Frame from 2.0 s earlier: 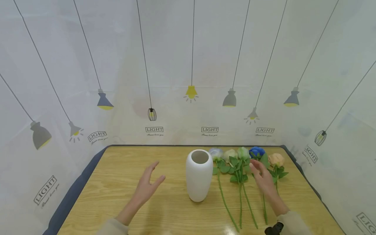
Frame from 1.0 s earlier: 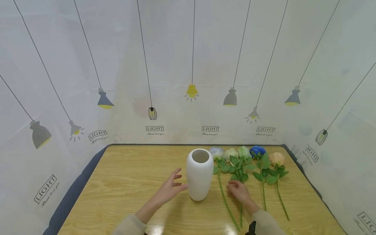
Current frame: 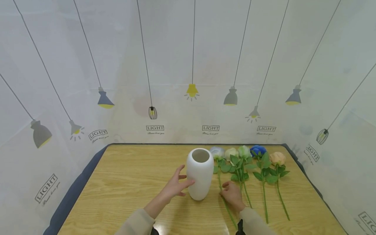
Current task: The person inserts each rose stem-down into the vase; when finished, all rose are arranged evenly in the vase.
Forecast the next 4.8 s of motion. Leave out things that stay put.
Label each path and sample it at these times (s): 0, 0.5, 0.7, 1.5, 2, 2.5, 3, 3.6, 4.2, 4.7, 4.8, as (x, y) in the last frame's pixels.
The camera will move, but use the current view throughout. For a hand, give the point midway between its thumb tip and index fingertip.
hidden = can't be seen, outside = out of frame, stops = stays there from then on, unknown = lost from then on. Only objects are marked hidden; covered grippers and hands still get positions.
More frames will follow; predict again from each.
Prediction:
pale blue and white rose: (217, 153) (216, 149) (219, 139) (242, 109) (266, 103) (287, 91) (240, 77) (184, 98) (168, 120) (186, 135) (185, 134)
right hand: (221, 186) (221, 181) (222, 176) (223, 158) (228, 139) (230, 126) (213, 135) (201, 150) (200, 155) (202, 155) (203, 153)

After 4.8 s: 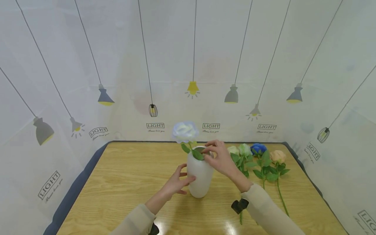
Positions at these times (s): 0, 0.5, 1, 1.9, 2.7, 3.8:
cream rose: (233, 151) (233, 151) (233, 151) (233, 151) (230, 152) (235, 113)
right hand: (203, 152) (222, 149) (233, 161) (240, 179) (236, 177) (234, 152)

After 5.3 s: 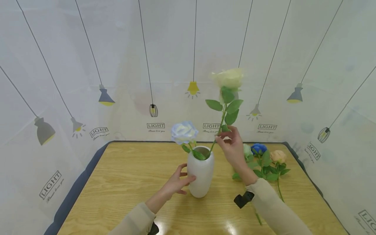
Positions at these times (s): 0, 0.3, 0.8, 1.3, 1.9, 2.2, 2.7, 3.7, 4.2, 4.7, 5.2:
cream rose: (229, 79) (200, 91) (194, 109) (203, 129) stops
light green rose: (247, 150) (247, 150) (247, 150) (247, 150) (247, 150) (247, 150) (247, 150) (245, 150) (243, 146) (239, 129) (245, 110)
right hand: (218, 131) (209, 140) (205, 150) (205, 151) (228, 144) (234, 149) (244, 163) (243, 180) (241, 173) (236, 164) (235, 153)

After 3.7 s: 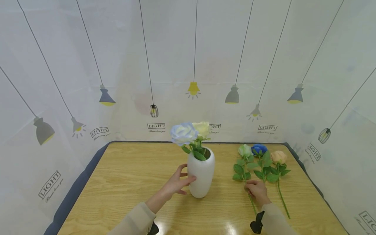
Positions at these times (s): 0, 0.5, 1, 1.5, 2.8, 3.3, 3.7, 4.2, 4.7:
light green rose: (245, 151) (243, 147) (239, 129) (246, 110) (271, 69) (256, 68) (235, 72) (233, 93) (237, 104)
right hand: (243, 180) (242, 174) (236, 164) (235, 154) (230, 128) (221, 130) (215, 134) (210, 146) (209, 149)

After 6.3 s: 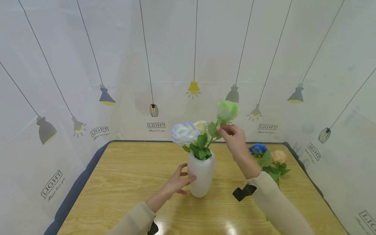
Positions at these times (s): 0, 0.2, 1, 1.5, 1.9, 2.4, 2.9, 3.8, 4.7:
light green rose: (227, 110) (224, 109) (220, 119) (222, 120) (218, 125) (222, 126) stops
right hand: (217, 128) (216, 127) (214, 136) (213, 137) (210, 140) (212, 140) (232, 142) (258, 166) (260, 182)

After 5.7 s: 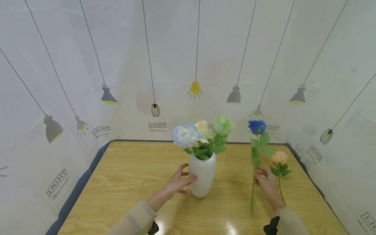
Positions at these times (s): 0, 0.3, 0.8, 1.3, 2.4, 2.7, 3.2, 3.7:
deep blue rose: (257, 127) (250, 119) (249, 106) (262, 92) (276, 72) (235, 87) (187, 120) (183, 138)
right hand: (252, 166) (246, 162) (241, 155) (237, 146) (226, 130) (214, 140) (205, 153) (203, 157)

